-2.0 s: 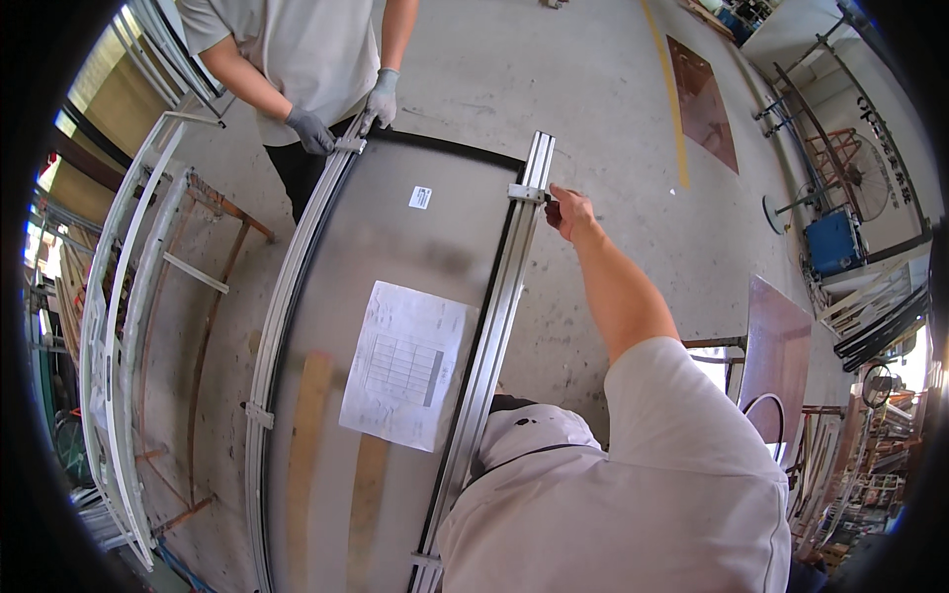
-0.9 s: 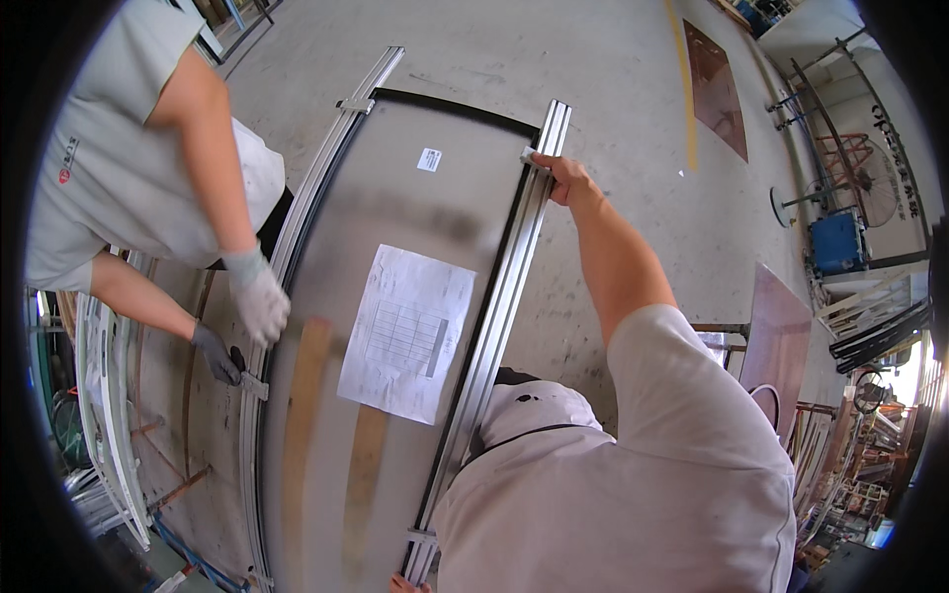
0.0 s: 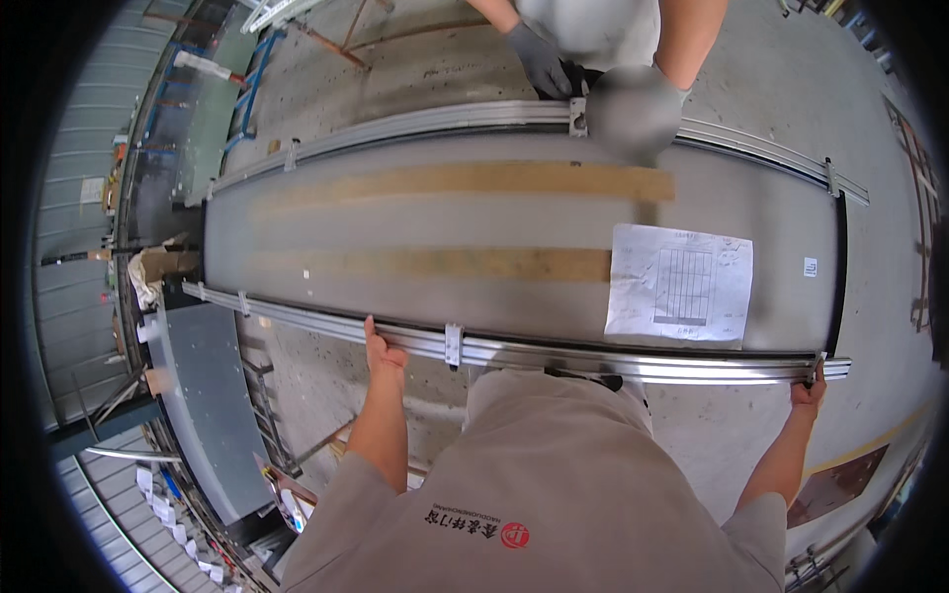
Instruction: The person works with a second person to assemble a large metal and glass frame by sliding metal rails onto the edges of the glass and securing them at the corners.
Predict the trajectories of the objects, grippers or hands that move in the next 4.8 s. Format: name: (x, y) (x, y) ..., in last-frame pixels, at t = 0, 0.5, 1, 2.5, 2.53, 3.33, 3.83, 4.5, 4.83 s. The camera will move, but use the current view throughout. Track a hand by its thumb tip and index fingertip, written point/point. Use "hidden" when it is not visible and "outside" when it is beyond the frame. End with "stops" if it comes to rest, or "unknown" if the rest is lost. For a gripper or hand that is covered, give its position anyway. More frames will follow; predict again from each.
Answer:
long aluminium rail: (408, 339) (418, 332) (427, 326) (415, 317) (414, 316) (411, 315) (410, 313) (411, 307) (389, 309)
left hand: (370, 311)/(382, 305) (372, 310)/(382, 303) (387, 305)/(406, 300) (375, 294)/(394, 295) (375, 294)/(393, 295) (372, 293)/(391, 296) (373, 292)/(392, 295) (377, 300)/(392, 292) (376, 320)/(367, 289)
right hand: (821, 356)/(814, 349) (802, 372)/(791, 381) (488, 354)/(469, 355) (456, 349)/(461, 350) (455, 349)/(466, 350) (455, 351)/(459, 348) (454, 352)/(460, 348) (667, 366)/(670, 369) (799, 363)/(808, 368)

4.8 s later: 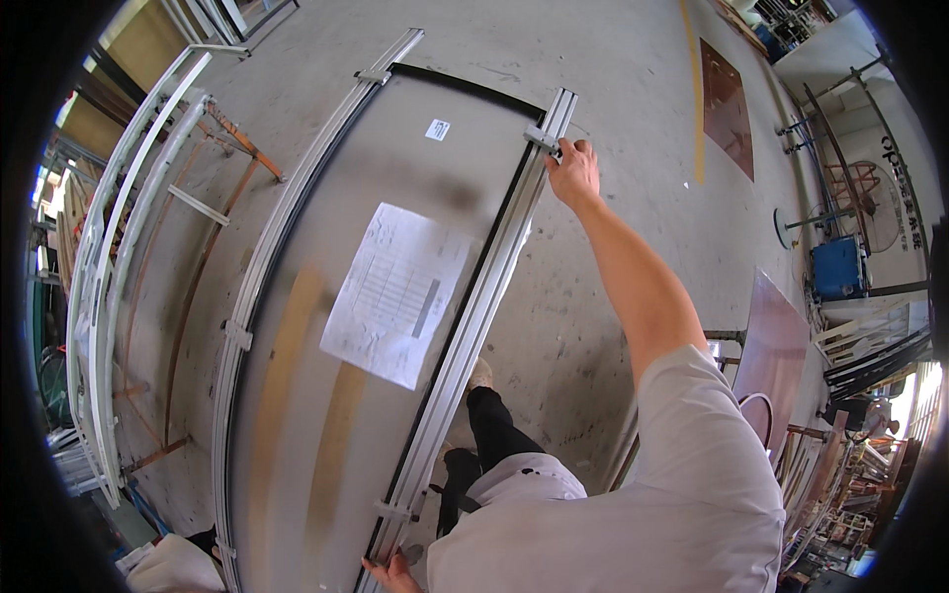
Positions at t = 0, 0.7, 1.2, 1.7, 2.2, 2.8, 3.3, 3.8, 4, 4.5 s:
long aluminium rail: (385, 541) (391, 546) (408, 527) (385, 560) (380, 563) (378, 574) (394, 536) (394, 528) (392, 527) (411, 469)
metal clamp with black knob: (394, 513) (394, 513) (394, 513) (394, 513) (394, 513) (394, 513) (394, 513) (399, 494) stops
left hand: (389, 556)/(362, 550) (382, 564)/(369, 561) (375, 548)/(376, 539) (382, 523)/(403, 513) (401, 527)/(405, 533) outside outside outside stops
right hand: (550, 159)/(562, 147) (548, 140)/(549, 126) (517, 148)/(515, 125) (399, 534)/(378, 527) (409, 516)/(377, 512) (411, 528)/(383, 522) (407, 534)/(395, 520) (404, 481)/(406, 468) (401, 482)/(403, 470) (420, 486)/(433, 464)

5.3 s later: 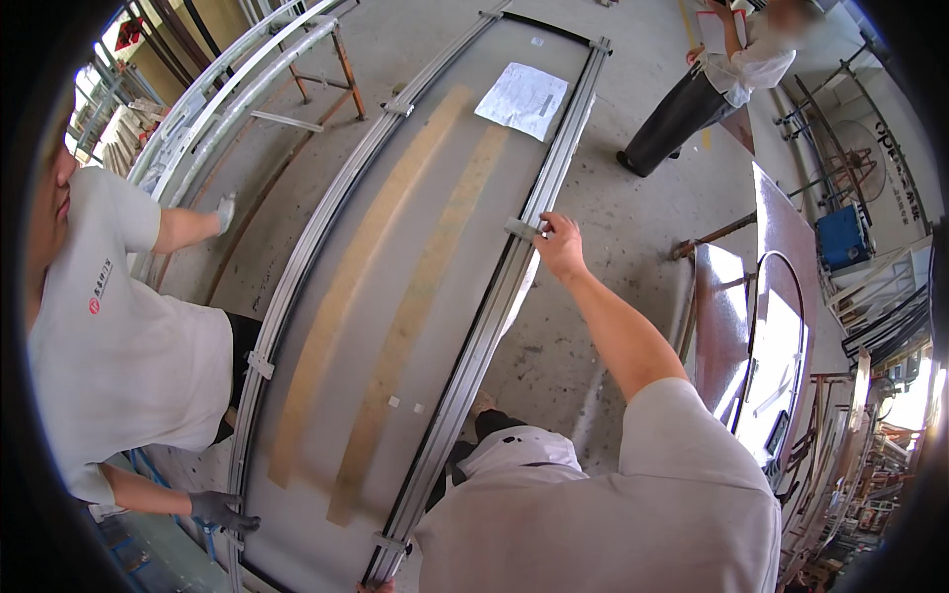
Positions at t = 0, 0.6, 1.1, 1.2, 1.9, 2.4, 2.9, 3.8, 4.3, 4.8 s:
long aluminium rail: (492, 314) (501, 313) (511, 285) (518, 276) (527, 268) (469, 376) (497, 321) (521, 287) (430, 447) (453, 409)
metal clamp with black knob: (525, 231) (535, 229) (549, 185) (554, 178) (559, 161) stops
metal clamp with black knob: (391, 544) (391, 544) (391, 544) (391, 544) (391, 544) (387, 530) (410, 475) (453, 396) stops
left hand: (380, 578)/(364, 570) (379, 547)/(363, 534) (375, 498)/(362, 489) (375, 496)/(364, 487) (363, 576)/(367, 565) (361, 556)/(370, 541) (355, 551)/(367, 532) (360, 553)/(364, 540) (364, 544)/(380, 539) outside
right hand: (543, 238)/(544, 221) (538, 242)/(536, 233) (551, 199)/(551, 191) (555, 192)/(555, 184) (497, 362)/(501, 337) (396, 535)/(401, 516) (420, 477)/(420, 465) (416, 480)/(428, 479) (417, 425)/(422, 423) (420, 423)/(430, 422)

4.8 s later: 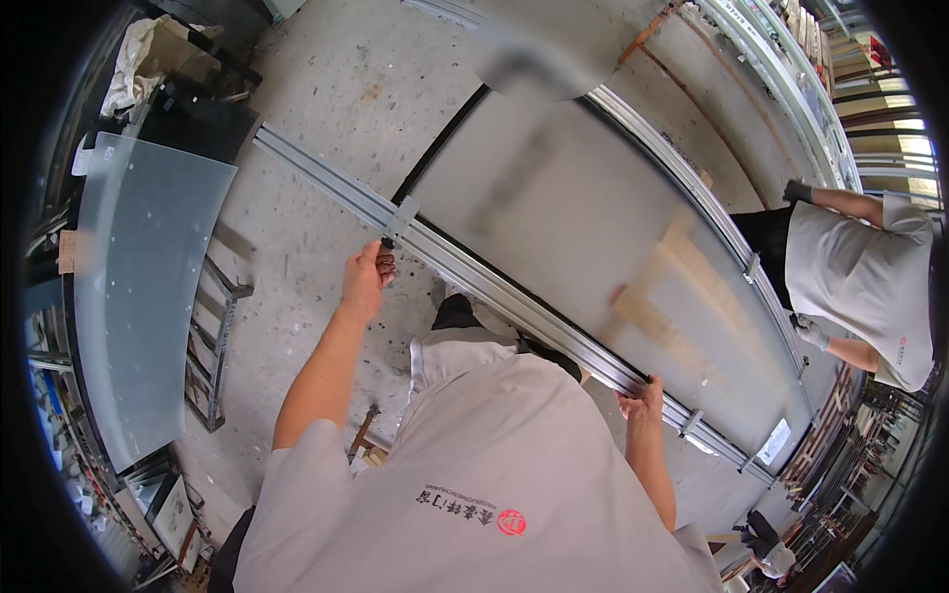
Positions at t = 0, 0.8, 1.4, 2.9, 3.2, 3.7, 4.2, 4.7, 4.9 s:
long aluminium rail: (663, 408) (667, 410) (668, 411) (670, 412) (669, 414) (666, 413) (665, 411) (670, 403) (667, 389)
left hand: (378, 243)/(388, 254) (379, 245)/(384, 253) (376, 246)/(377, 248) (381, 241)/(387, 248) (389, 248)/(388, 251) (385, 231)/(385, 242) (391, 202)/(383, 188) (411, 215)/(408, 196) (409, 221)/(406, 206)
right hand: (650, 373)/(635, 370) (649, 374)/(634, 374) (647, 375)/(632, 375) (649, 375)/(632, 376) (650, 376)/(633, 375) (650, 379)/(632, 374) (650, 384)/(634, 380) (648, 385)/(631, 384) (626, 389)/(611, 387)

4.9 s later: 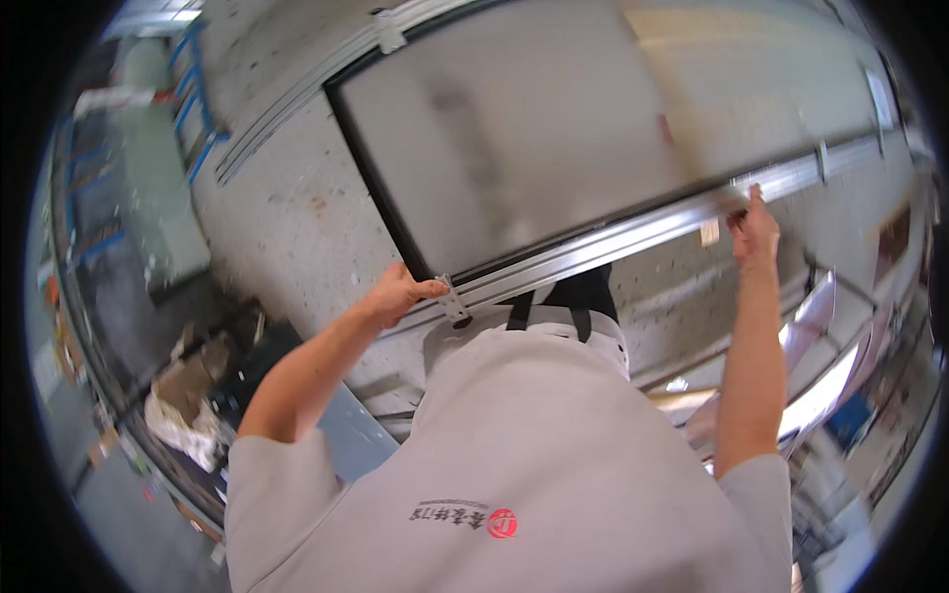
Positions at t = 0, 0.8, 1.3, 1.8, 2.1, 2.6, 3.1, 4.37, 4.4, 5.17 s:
long aluminium rail: (786, 178) (662, 223) (652, 220) (633, 226) (708, 198) (782, 181) (794, 176) (771, 144) stops
metal clamp with black knob: (451, 299) (452, 292) (448, 288) (446, 292) (440, 292) (439, 289) (443, 288) (410, 272) (410, 272) hidden
left hand: (451, 287)/(436, 269) (444, 277)/(444, 273) (440, 265)/(441, 270) (436, 276)/(439, 267) (425, 271)/(430, 269) (429, 273)/(433, 269) (432, 273)/(436, 263) (396, 240)/(381, 234) (399, 239)/(381, 231) (785, 187)/(800, 147)
right hand: (749, 194)/(736, 203) (472, 318)/(466, 315) (467, 316)/(458, 315) (448, 321)/(469, 313) (452, 320)/(458, 317) (461, 316)/(448, 320) (468, 306)/(443, 316) (649, 324)/(639, 334) (657, 324)/(647, 333) (809, 196)/(802, 198)

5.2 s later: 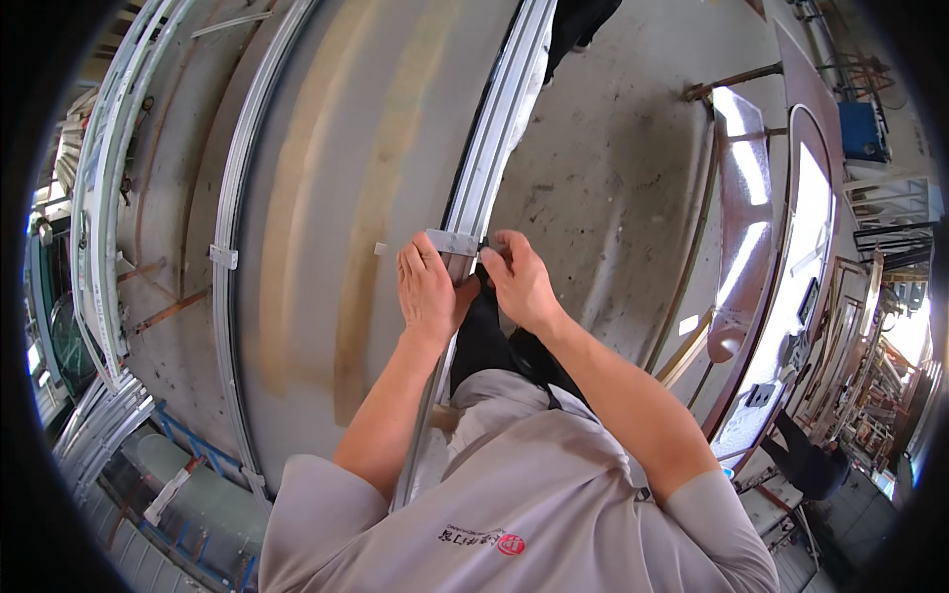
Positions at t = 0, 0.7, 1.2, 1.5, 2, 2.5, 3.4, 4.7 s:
left hand: (468, 277)/(426, 234) (462, 275)/(421, 228) (461, 277)/(424, 235) (460, 275)/(423, 233) (458, 275)/(419, 237) (457, 275)/(419, 237) (452, 272)/(424, 234) (431, 255)/(395, 220)
right hand: (492, 255)/(497, 254) (481, 267)/(485, 246) (481, 246)/(479, 271) (476, 249)/(479, 260) (468, 269)/(477, 246) (470, 242)/(463, 264) (458, 254)/(463, 251) (448, 232)/(444, 246)

